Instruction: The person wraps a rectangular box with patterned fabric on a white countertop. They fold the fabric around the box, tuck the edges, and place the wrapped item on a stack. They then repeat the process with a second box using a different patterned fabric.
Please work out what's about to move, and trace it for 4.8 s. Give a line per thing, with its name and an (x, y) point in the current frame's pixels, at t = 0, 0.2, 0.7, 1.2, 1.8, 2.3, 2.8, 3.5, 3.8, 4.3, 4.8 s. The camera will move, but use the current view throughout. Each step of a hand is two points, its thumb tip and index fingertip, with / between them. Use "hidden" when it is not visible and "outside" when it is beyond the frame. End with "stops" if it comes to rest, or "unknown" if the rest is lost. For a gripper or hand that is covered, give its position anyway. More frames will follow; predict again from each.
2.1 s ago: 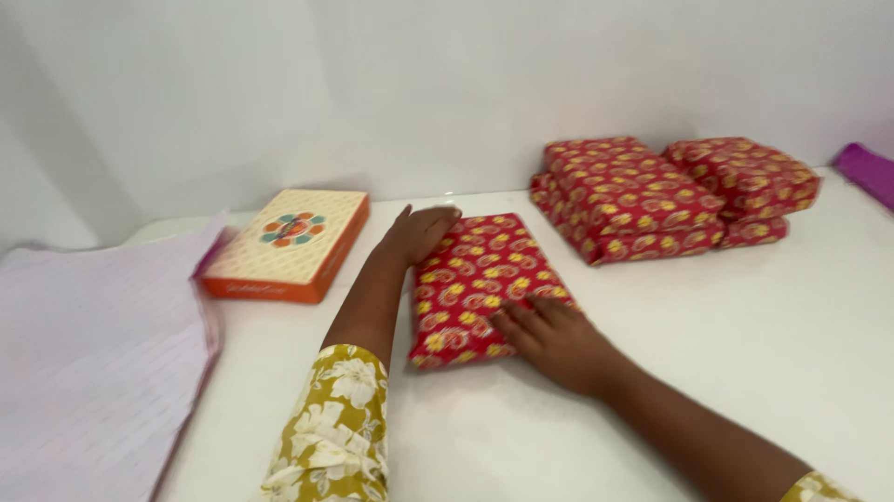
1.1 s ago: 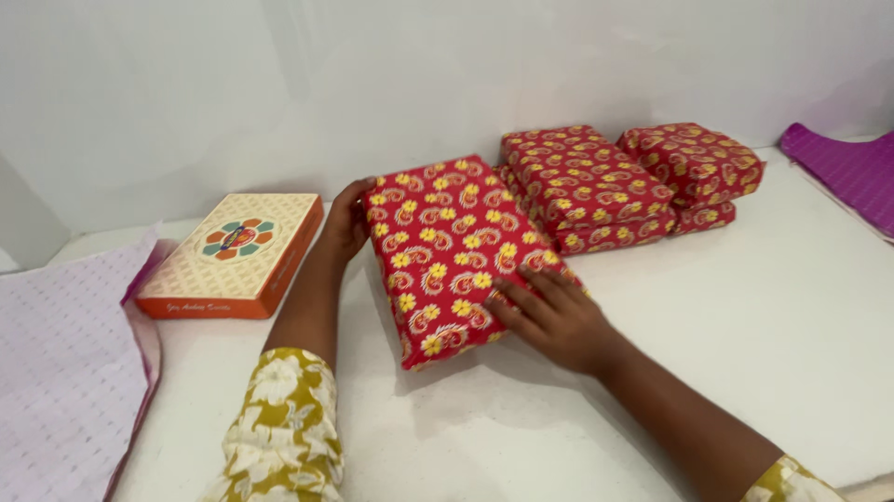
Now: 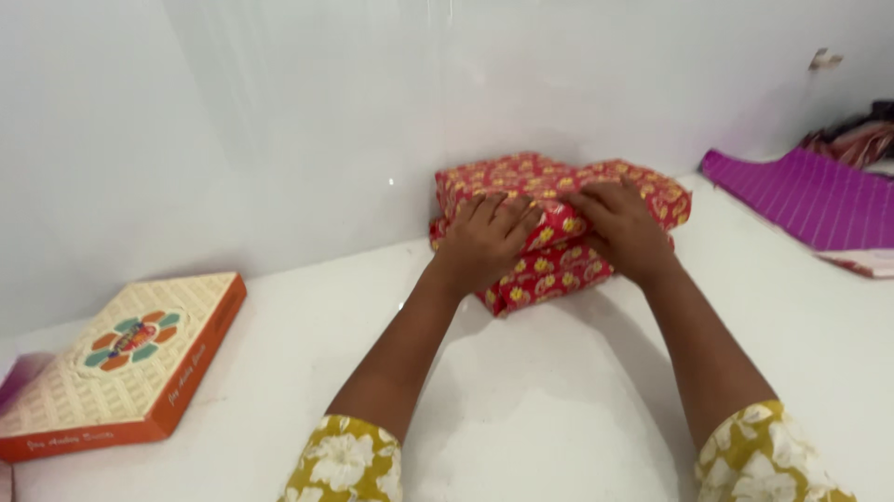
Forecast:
red floral wrapped box: (520, 188) (515, 191) (503, 205) (508, 203) (504, 199) (493, 196) (516, 227) stops
magenta wrapping sheet with lilac back: (17, 383) (17, 383) (17, 383) (17, 383) (17, 383) (17, 383) (17, 383) outside outside outside outside
left hand: (520, 246)/(543, 211) (509, 239)/(532, 221) (508, 273)/(522, 248) (500, 260)/(525, 248) (506, 267)/(517, 233) (482, 257)/(494, 215) (225, 438)/(144, 384) (56, 487)/outside (36, 463)/(32, 460) (353, 469)/(348, 438) outside/(414, 484)
right hand: (579, 238)/(562, 198) (577, 246)/(567, 204) (569, 243)/(563, 215) (585, 244)/(574, 213) (585, 261)/(576, 218) (557, 269)/(562, 206) (303, 409)/(306, 328) outside outside (473, 288)/(449, 292) (363, 316)/(412, 274)

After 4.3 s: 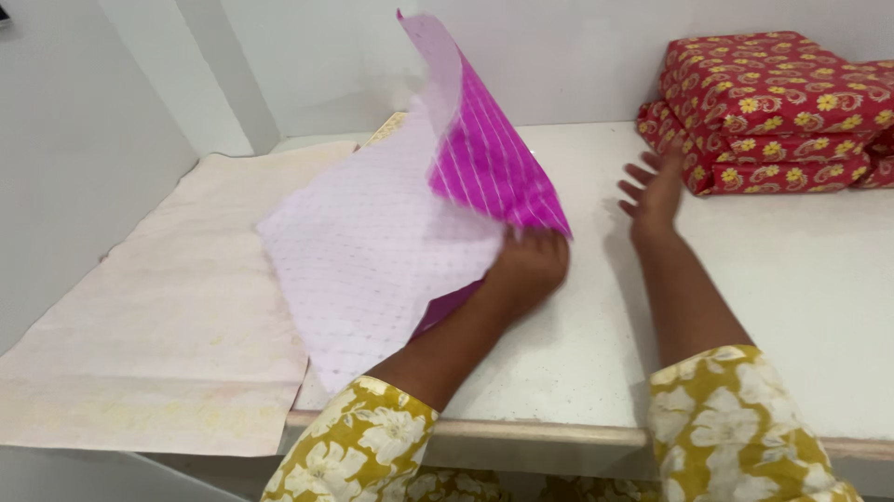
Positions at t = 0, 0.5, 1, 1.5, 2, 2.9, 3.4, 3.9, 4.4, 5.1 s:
cream and orange sweets box: (387, 128) (387, 128) (387, 128) (387, 128) (387, 128) (387, 128) (403, 109) (398, 111) outside (549, 222)
magenta wrapping sheet with lilac back: (405, 230) (447, 231) (512, 242) (532, 257) (522, 261) (529, 258) (524, 247) (531, 249) (524, 254) (534, 317)
left hand: (549, 255)/(550, 232) (571, 306)/(589, 281) (603, 371)/(598, 346) (467, 330)/(448, 276) (393, 331)/(367, 275) (371, 193)/(364, 156) (363, 165)/(347, 130) (364, 127)/(336, 129) (326, 81)/(251, 72) (483, 256)/(437, 235)
right hand: (677, 148)/(641, 157) (597, 132)/(636, 114) (561, 279)/(582, 233) (569, 287)/(592, 235) (598, 316)/(609, 257) (617, 296)/(615, 241) (609, 293)/(606, 239) (607, 292)/(606, 239) (609, 291)/(609, 241) (573, 312)/(561, 240)

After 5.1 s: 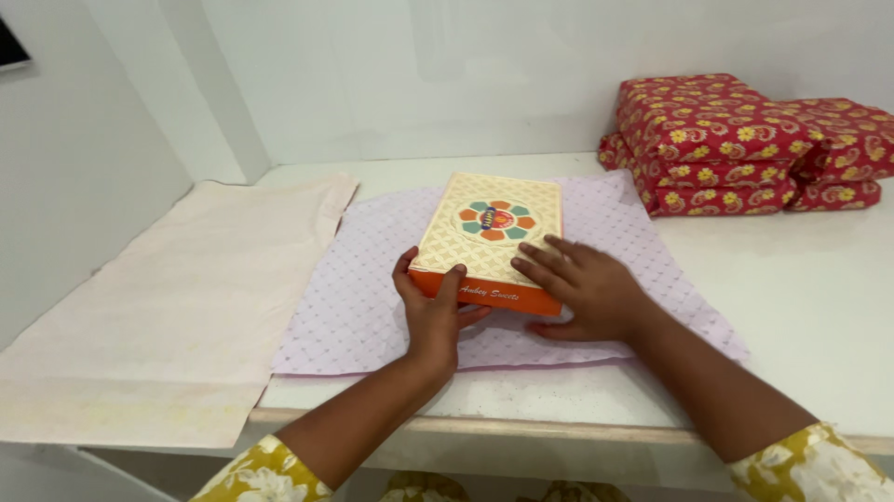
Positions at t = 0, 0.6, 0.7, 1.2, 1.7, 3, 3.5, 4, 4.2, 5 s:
cream and orange sweets box: (496, 227) (514, 207) (507, 218) (498, 221) (476, 205) (472, 221) (475, 220) (475, 221) (477, 220) (478, 232)
magenta wrapping sheet with lilac back: (503, 328) (493, 298) (497, 300) (494, 313) (494, 291) (480, 303) stops
red floral wrapping sheet with cream back: (175, 307) (175, 307) (175, 307) (175, 307) (175, 307) (185, 285) (192, 293) (169, 303) (161, 301) (159, 299)
left hand: (455, 270)/(414, 252) (449, 284)/(433, 247) (455, 279)/(439, 241) (438, 256)/(439, 232) (406, 261)/(379, 230) (356, 248)/(335, 237) (375, 256)/(345, 281) (366, 258)/(330, 258) (345, 260)/(328, 260) (346, 260)/(322, 264)
right hand: (539, 324)/(526, 256) (554, 278)/(552, 239) (552, 287)/(547, 244) (554, 289)/(543, 253) (508, 264)/(508, 231) (512, 293)/(499, 255) (520, 288)/(509, 255) (516, 293)/(507, 249) (516, 290)/(510, 248) (515, 310)/(508, 274)

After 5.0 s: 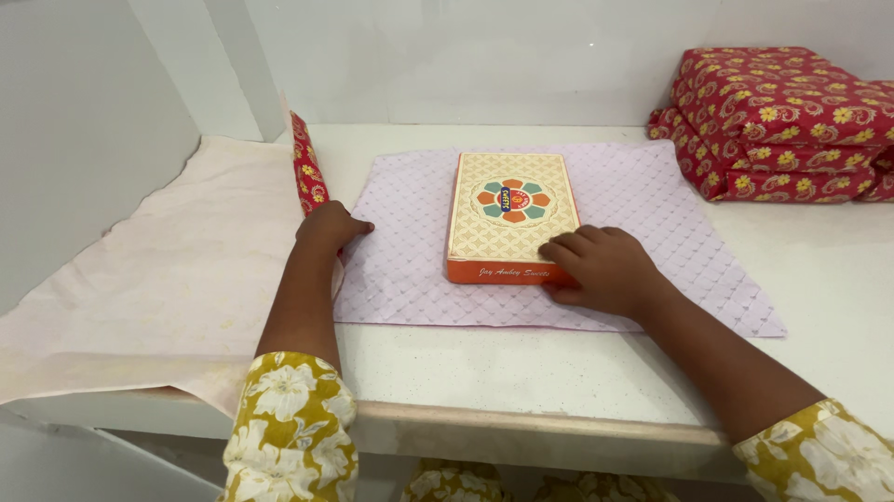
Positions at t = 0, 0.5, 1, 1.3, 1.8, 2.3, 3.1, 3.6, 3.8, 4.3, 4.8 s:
cream and orange sweets box: (513, 206) (511, 206) (513, 206) (511, 209) (509, 208) (506, 198) (534, 200) stops
magenta wrapping sheet with lilac back: (531, 293) (531, 293) (531, 292) (543, 297) (613, 224) (624, 191) (596, 204) (592, 202) (590, 203) (579, 212) (581, 214)
left hand: (370, 231)/(344, 233) (369, 237)/(345, 234) (377, 182)/(376, 203) (345, 159)/(366, 168) (369, 177)/(382, 169) (434, 116)/(468, 121) (512, 185)/(487, 153) (512, 186)/(489, 156) (528, 197)/(508, 168) (481, 249)/(472, 210) (488, 257)/(475, 216)
right hand: (555, 291)/(548, 253) (544, 288)/(534, 240) (545, 290)/(535, 243) (543, 291)/(532, 244) (539, 289)/(528, 243) (530, 283)/(521, 240) (528, 287)/(514, 229) (517, 315)/(498, 246) (517, 314)/(501, 246) (510, 309)/(503, 256) (472, 200)/(465, 186)

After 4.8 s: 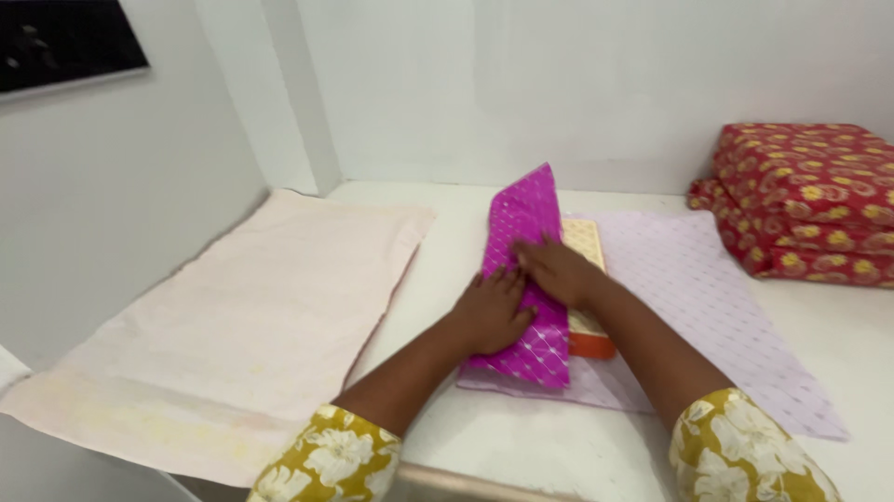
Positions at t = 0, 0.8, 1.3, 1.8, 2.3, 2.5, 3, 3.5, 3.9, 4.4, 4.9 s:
magenta wrapping sheet with lilac back: (629, 279) (562, 303) (559, 270) (564, 283) (559, 276) (554, 269) (562, 307) (551, 302) (557, 303) (546, 285) (548, 289)
left hand: (533, 311)/(522, 270) (536, 306)/(522, 268) (537, 309)/(524, 270) (537, 313)/(525, 272) (537, 309)/(524, 270) (541, 310)/(525, 269) (550, 346)/(516, 276) (457, 374)/(459, 332) (517, 309)/(513, 279) (523, 268)/(501, 239) (527, 262)/(509, 232)
right hand: (519, 255)/(513, 240) (518, 226)/(522, 197) (506, 174)/(529, 191) (507, 201)/(515, 201) (511, 163)/(525, 165) (514, 191)/(505, 189) (535, 276)/(520, 249) (529, 270)/(518, 244) (528, 266)/(518, 242) (533, 255)/(558, 221) (533, 257)/(553, 229)

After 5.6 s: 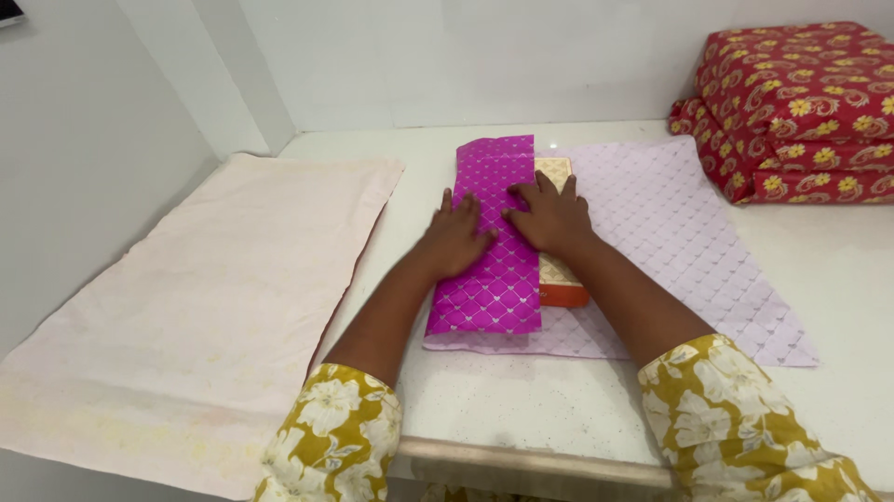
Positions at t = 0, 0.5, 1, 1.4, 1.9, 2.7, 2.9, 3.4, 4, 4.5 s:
magenta wrapping sheet with lilac back: (514, 251) (520, 244) (517, 252) (518, 249) (518, 246) (515, 247) (512, 244) (505, 243) (587, 245) (586, 245)
left hand: (490, 222)/(469, 186) (528, 251)/(503, 210) (497, 236)/(476, 202) (502, 236)/(478, 202) (503, 245)/(468, 199) (503, 246)/(469, 198) (501, 253)/(472, 202) (502, 253)/(486, 206) stops
right hand: (504, 215)/(514, 188) (508, 214)/(513, 188) (506, 216)/(514, 190) (498, 214)/(538, 182) (505, 217)/(547, 182) (514, 224)/(552, 187) (515, 223)/(545, 188) (515, 220)/(535, 188) (660, 217)/(720, 197) (685, 223)/(700, 221)

